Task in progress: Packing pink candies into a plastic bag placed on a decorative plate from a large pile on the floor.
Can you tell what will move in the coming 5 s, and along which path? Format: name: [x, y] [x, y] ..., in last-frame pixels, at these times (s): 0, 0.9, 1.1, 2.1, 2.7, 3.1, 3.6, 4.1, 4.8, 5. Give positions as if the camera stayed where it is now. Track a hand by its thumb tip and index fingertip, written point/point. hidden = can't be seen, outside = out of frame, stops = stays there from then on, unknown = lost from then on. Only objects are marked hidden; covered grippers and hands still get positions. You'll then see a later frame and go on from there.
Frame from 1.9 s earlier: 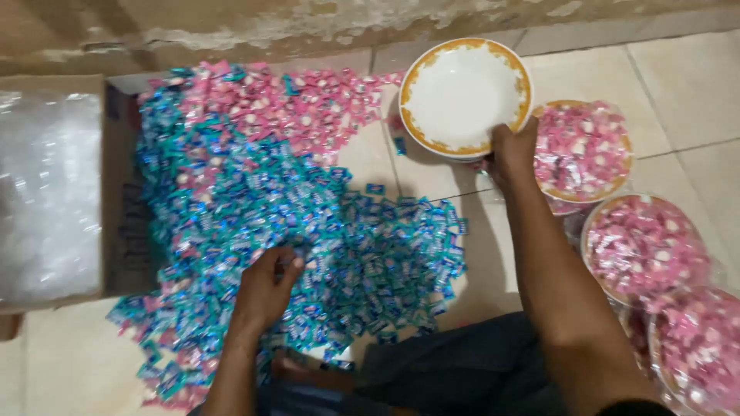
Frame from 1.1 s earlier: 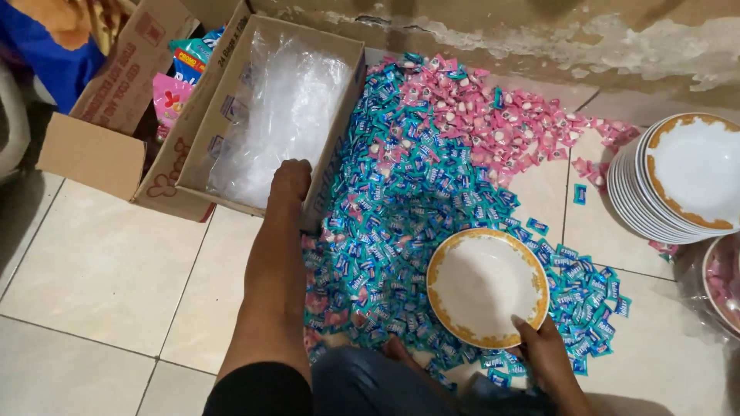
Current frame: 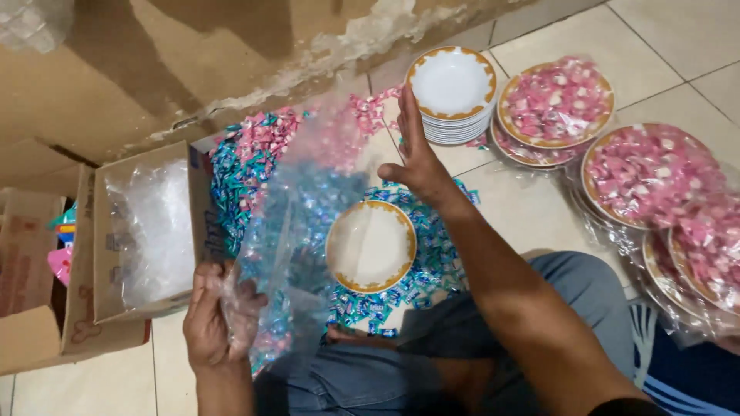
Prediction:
white plate with gold rim: [371, 246] [371, 246] [371, 246] [425, 219] [388, 322] [391, 280] [363, 235] [335, 234] [297, 245] [334, 264]
clear plastic bag: [295, 225] [323, 217] [322, 217] [319, 229] [347, 220] [339, 216] [327, 210] [328, 220] [303, 235] [351, 248]
left hand: [214, 283]/[214, 277] [347, 266]/[327, 263] [300, 261]/[272, 232] [288, 239]/[289, 250] [335, 258]/[320, 264] [341, 267]/[341, 266] [360, 270]/[359, 272] [290, 252]/[295, 248] [222, 248]/[238, 244] [355, 277]/[342, 265]
right hand: [384, 169]/[406, 90] [346, 232]/[356, 249] [333, 241]/[352, 244] [459, 217]/[466, 199] [401, 284]/[415, 226] [426, 251]/[420, 221] [397, 233]/[413, 215] [374, 199]/[376, 213] [336, 179]/[338, 168] [376, 199]/[363, 195]

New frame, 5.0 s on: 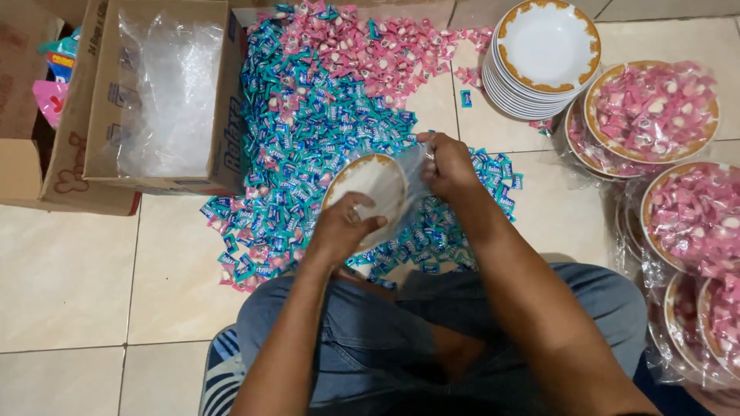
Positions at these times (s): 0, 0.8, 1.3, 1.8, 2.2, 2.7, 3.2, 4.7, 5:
white plate with gold rim: [365, 201] [374, 194] [382, 198] [366, 185] stops
clear plastic bag: [382, 191] [391, 200] [393, 201] [373, 185] [379, 188] [364, 183] [363, 186] [373, 188] [374, 188]
left hand: [385, 222]/[372, 205] [396, 219]/[368, 200] [374, 203]/[373, 198] [352, 184]/[357, 178] [356, 173]/[361, 181] [360, 174]/[362, 176] [364, 185]/[363, 192] stops
right hand: [431, 148]/[417, 138] [430, 187]/[424, 193] [429, 168]/[412, 186] [396, 152]/[395, 173] [395, 213]/[394, 212] [358, 106]/[363, 93] [372, 78]/[371, 55] [513, 143]/[498, 159] [475, 183]/[481, 179]

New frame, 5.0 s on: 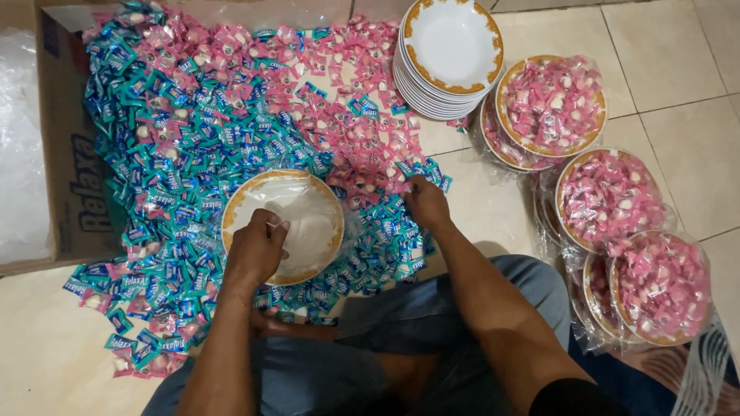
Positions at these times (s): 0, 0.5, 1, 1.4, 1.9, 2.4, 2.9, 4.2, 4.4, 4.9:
handful of pink candies: [411, 174] [396, 168] [392, 176] [302, 238] [289, 215] [289, 215] [289, 215] [289, 215] [289, 215] hidden
handful of pink candies: hidden hidden hidden hidden hidden hidden hidden [356, 167] [368, 165] [300, 230]
left hand: [284, 223]/[278, 226] [283, 223]/[276, 223] [284, 223]/[276, 221] [278, 222]/[280, 218] [266, 213]/[267, 221] [267, 215]/[270, 221] [271, 217]/[272, 220] [266, 217]/[271, 220] [273, 215]/[274, 216] [273, 218]/[274, 216]
right hand: [402, 192]/[407, 187] [395, 168]/[401, 165] [390, 176]/[392, 169] [304, 236]/[306, 239] [353, 177]/[351, 185] [358, 181]/[364, 162] [357, 150]/[363, 148] [357, 169]/[356, 158] [374, 163]/[373, 158] [310, 235]/[305, 231]

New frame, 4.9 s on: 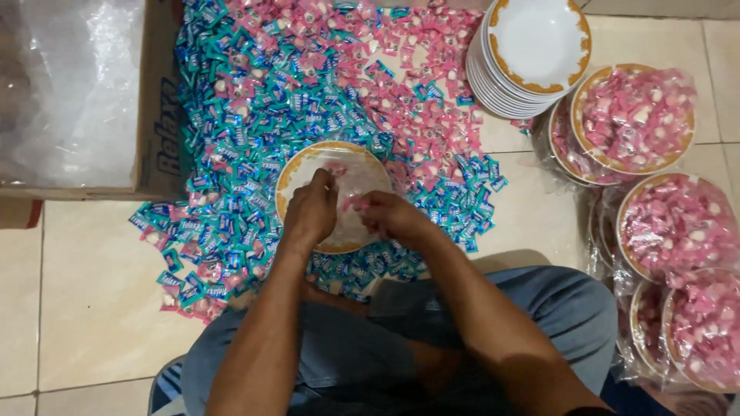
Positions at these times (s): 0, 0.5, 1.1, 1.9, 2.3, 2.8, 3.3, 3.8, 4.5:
handful of pink candies: hidden hidden hidden hidden [422, 156] [449, 158] [405, 186] [364, 206] [347, 206]
right hand: [363, 211]/[357, 207] [429, 157]/[423, 152] [425, 178]/[427, 175] [429, 160]/[434, 155] [420, 164]/[423, 150] [446, 159]/[451, 152] [414, 185]/[404, 183] [379, 207]/[369, 200] [478, 176]/[474, 162]

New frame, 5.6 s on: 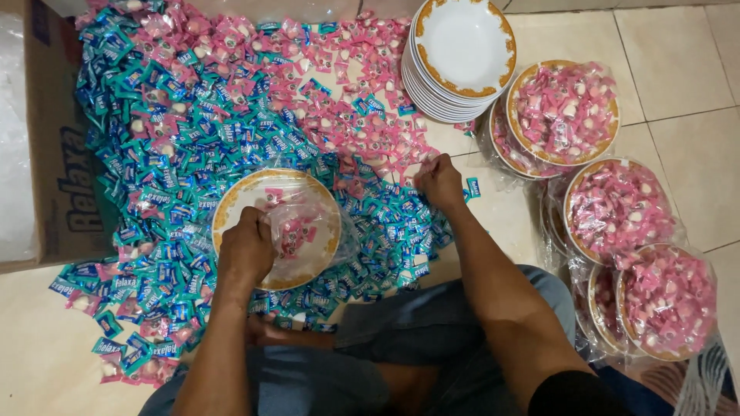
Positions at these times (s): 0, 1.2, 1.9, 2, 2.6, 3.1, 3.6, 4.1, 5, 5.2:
handful of pink candies: [424, 170] [433, 153] [299, 227] [294, 217] [292, 232] hidden hidden hidden hidden hidden
handful of pink candies: hidden hidden hidden hidden [344, 180] [344, 191] [349, 201] [360, 175] [403, 166] [415, 159]
right hand: [425, 173]/[430, 167] [431, 156]/[437, 149] [297, 227]/[301, 213] [279, 237]/[287, 224] [346, 191]/[348, 167] [342, 194]/[339, 186] [347, 204]/[344, 185] [356, 181]/[365, 169] [405, 175]/[407, 160] [410, 162]/[419, 157]

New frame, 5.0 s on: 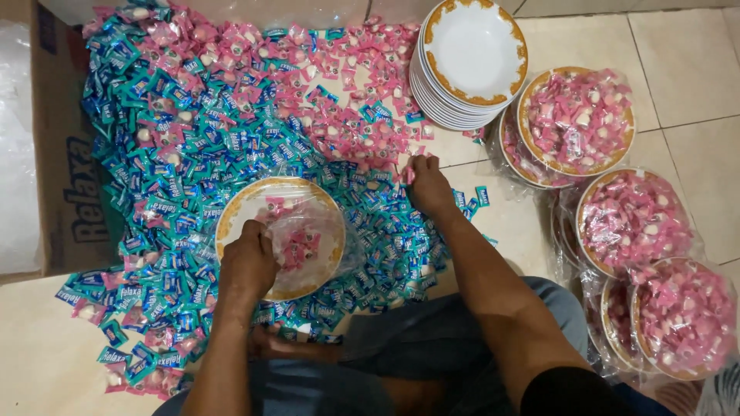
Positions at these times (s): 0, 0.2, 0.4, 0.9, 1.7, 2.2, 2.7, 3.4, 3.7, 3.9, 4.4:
clear plastic bag: [291, 237] [290, 235] [292, 238] [284, 234] [290, 235] [289, 234] [289, 234] [291, 233] [290, 233] [287, 234] [279, 226]
handful of pink candies: [409, 173] [422, 167] [428, 169] [302, 234] [305, 242] hidden hidden hidden hidden hidden hidden
handful of pink candies: hidden hidden hidden hidden hidden hidden hidden [403, 159] [399, 171] [401, 177] [302, 223]
right hand: [411, 183]/[414, 168] [416, 169]/[426, 164] [418, 170]/[424, 171] [282, 246]/[295, 221] [409, 163]/[408, 154] [428, 168]/[426, 152] [408, 149]/[411, 131] [403, 163]/[408, 153] [400, 170]/[401, 159] [400, 176]/[397, 168] [279, 262]/[284, 250]

